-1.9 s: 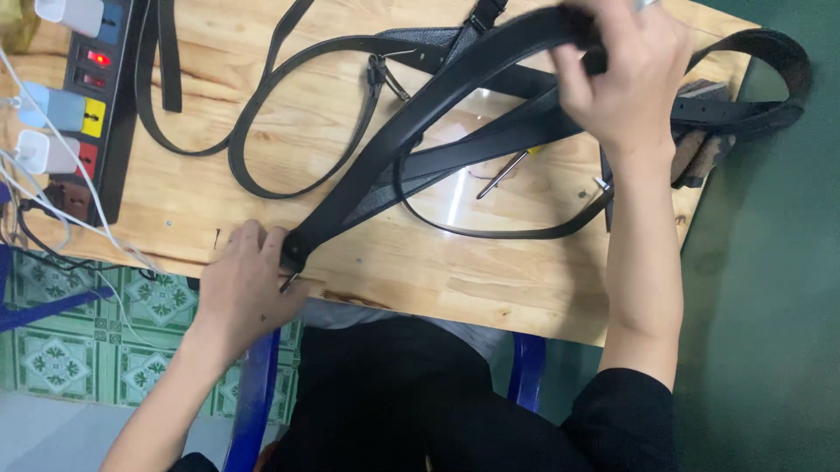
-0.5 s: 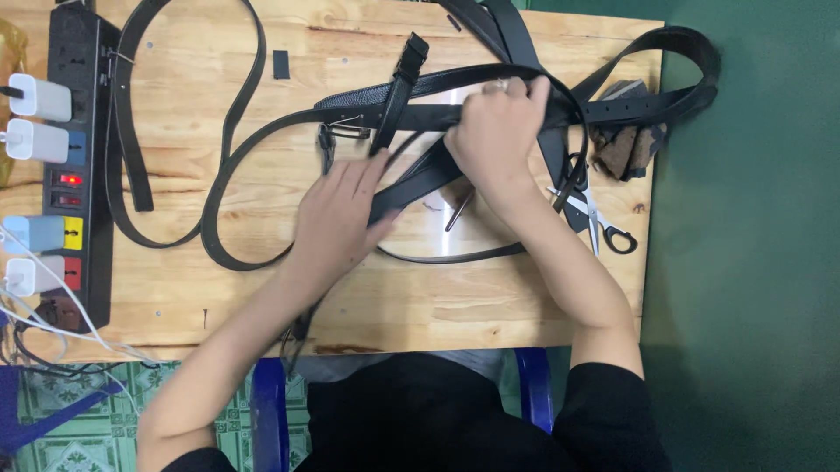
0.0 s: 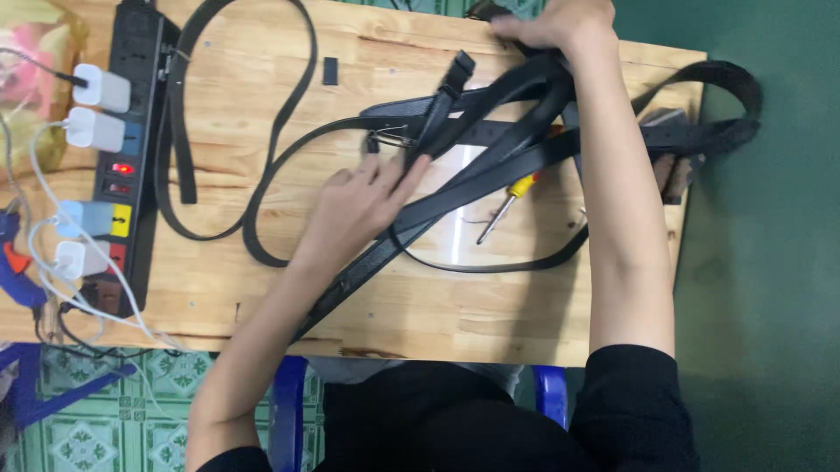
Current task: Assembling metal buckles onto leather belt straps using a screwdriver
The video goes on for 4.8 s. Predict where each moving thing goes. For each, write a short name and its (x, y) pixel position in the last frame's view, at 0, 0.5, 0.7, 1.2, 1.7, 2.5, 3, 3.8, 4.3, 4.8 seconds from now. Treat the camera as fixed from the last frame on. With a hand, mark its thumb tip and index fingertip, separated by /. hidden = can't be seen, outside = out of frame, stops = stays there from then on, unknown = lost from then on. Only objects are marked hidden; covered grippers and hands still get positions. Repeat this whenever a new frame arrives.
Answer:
black leather belt strap for pin buckle: (479, 102) (441, 100) (439, 99) (445, 95) (448, 100) (444, 146) stops
black belt with gold buckle: (525, 33) (533, 12) (545, 10) (608, 29) (606, 57) (591, 118) (635, 112) (503, 177) (539, 141) (571, 144)
left hand: (368, 183)/(425, 157) (415, 188)/(427, 161) (411, 190)/(424, 161) (411, 191)/(425, 165) (419, 188)/(431, 173) (559, 190)/(600, 155) (514, 168)/(532, 137) (456, 72)/(454, 73) (517, 148)/(486, 75) (569, 169)/(563, 148)
right hand: (490, 25)/(550, 13) (510, 31)/(525, 4) (517, 18)/(544, 3) (565, 54)/(602, 29) (550, 92)/(570, 79) (660, 35)/(567, 91) (665, 166)/(653, 40) (554, 320)/(565, 251) unknown

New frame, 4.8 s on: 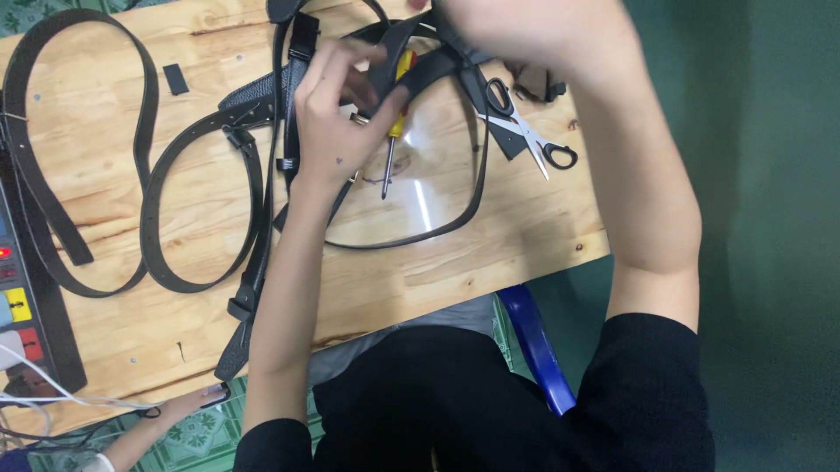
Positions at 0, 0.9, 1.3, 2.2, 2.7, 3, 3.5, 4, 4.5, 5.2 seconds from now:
black leather belt strap for pin buckle: (277, 118) (277, 118) (277, 118) (277, 118) (277, 118) (277, 118) (277, 118) (277, 118) (277, 118) (260, 128)
black belt with gold buckle: (394, 59) (305, 137) (301, 146) (348, 40) stops
left hand: (403, 85)/(383, 65) (308, 144)/(305, 145) (310, 151)/(301, 141) (352, 164)/(339, 176) (351, 169)/(344, 175) (350, 170)/(343, 176) (347, 170)/(343, 177) (357, 175)/(335, 158) (314, 144)/(307, 154) (234, 281)/(220, 278)
right hand: outside/(444, 27) (533, 208)/(524, 203) (526, 209)/(519, 212) (525, 202)/(518, 203) (524, 201)/(517, 200) (524, 201)/(518, 200) (523, 203)/(516, 202) (539, 69)/(521, 38) (528, 69)/(511, 55) (513, 79)/(489, 92)

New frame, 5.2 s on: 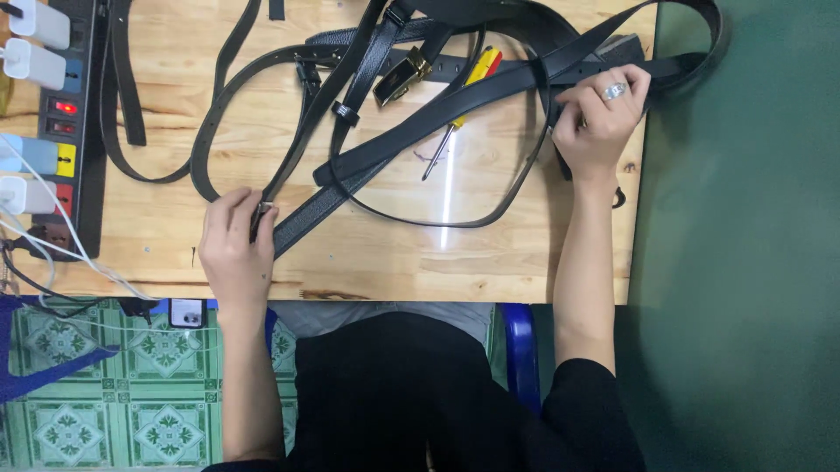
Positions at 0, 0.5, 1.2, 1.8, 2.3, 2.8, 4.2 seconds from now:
black leather belt strap for pin buckle: (344, 68) (334, 68) (384, 46) (333, 30) (311, 45) (330, 49) (378, 70)
silver pin buckle with leather tab: (261, 216) (270, 220) (430, 180) (362, 156) (364, 156) (397, 157) (431, 184)
yellow and red screwdriver: (462, 114) (462, 114) (462, 114) (457, 115) (467, 112) (527, 171) (498, 187)
left hand: (269, 203)/(258, 195) (251, 199)/(264, 180) (425, 146)/(443, 129) (344, 107)/(392, 100) (341, 112)/(393, 98) (377, 120)/(408, 93) (433, 187)/(432, 149)
right hand: (592, 98)/(565, 103) (599, 110)/(578, 127) (622, 129)/(606, 125) (464, 112)/(482, 113) (458, 118)/(487, 108) (528, 171)/(533, 145) (459, 179)/(510, 167)

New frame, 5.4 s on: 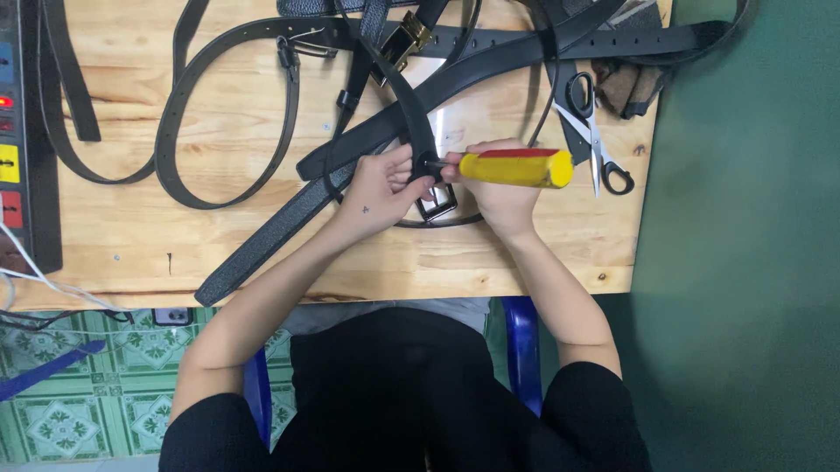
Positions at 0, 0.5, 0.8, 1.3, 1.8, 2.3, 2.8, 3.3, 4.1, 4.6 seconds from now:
black leather belt strap for pin buckle: (388, 72) (381, 67) stops
yellow and red screwdriver: (488, 167) (493, 179) (486, 151) (498, 147) (500, 136) (502, 142) (473, 173) (489, 171) (502, 159) (539, 119)
right hand: (435, 171)/(462, 154) (433, 175)/(458, 164) (443, 162)/(440, 145) (447, 159)/(444, 138) (445, 165)/(449, 134) (443, 166)/(452, 136) (431, 175)/(441, 164) (448, 170)/(443, 154) (450, 165)/(466, 137) (478, 148)/(482, 133)

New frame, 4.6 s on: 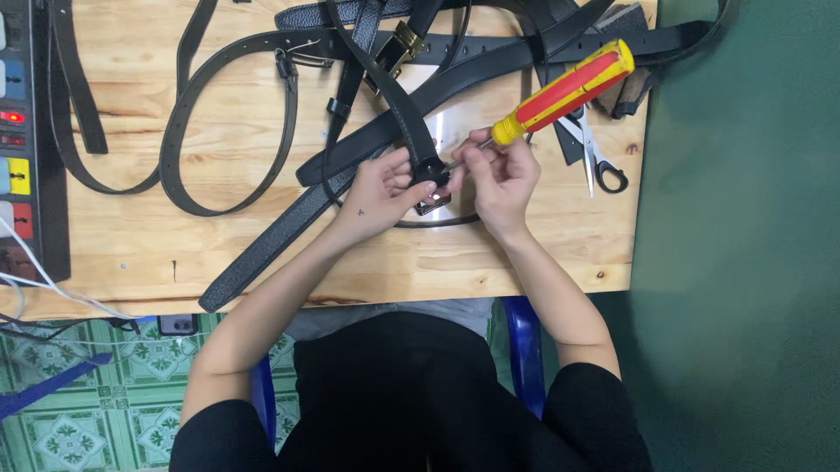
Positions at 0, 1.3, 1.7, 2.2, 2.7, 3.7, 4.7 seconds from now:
silver pin buckle with leather tab: (433, 187) (428, 191) (428, 183) (425, 183) (420, 177) (446, 180) (448, 187)
yellow and red screwdriver: (528, 118) (436, 145) (483, 100) (492, 93) (499, 86) (513, 88) (513, 88)
left hand: (437, 189)/(436, 147) (412, 167)/(424, 152) (422, 167)/(429, 137) (420, 164)/(422, 136) (420, 169)/(425, 132) (435, 183)/(420, 124) (427, 169)/(416, 126)
right hand: (470, 148)/(473, 134) (428, 162)/(446, 166) (468, 135)/(481, 131) (471, 128)/(490, 130) (508, 117)/(501, 111) (415, 214)/(441, 149) (421, 198)/(440, 169)

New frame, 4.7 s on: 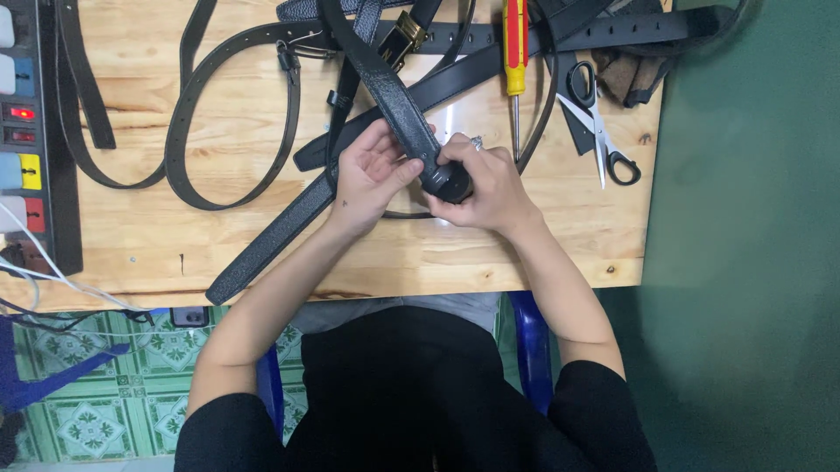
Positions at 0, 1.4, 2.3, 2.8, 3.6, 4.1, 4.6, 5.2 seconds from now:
black leather belt strap for pin buckle: (367, 66) (360, 83) (368, 82) (386, 94) (379, 89) (383, 80) stops
silver pin buckle with leather tab: (449, 181) (450, 168) (468, 163) (483, 205) (464, 175) (471, 162) (515, 133) (531, 129)
left hand: (427, 162)/(417, 118) (425, 163)/(404, 156) (429, 170)/(430, 176) (443, 225)/(452, 223) (439, 182)/(442, 175) (429, 164)/(435, 167) (446, 175)/(448, 175) (453, 144)/(461, 145)
right hand: (422, 192)/(441, 163) (445, 163)/(427, 153) (445, 178)/(453, 145) (460, 220)/(460, 195) (439, 180)/(449, 178) (474, 147)/(477, 147) (525, 111)/(531, 119) (542, 104)/(542, 115)

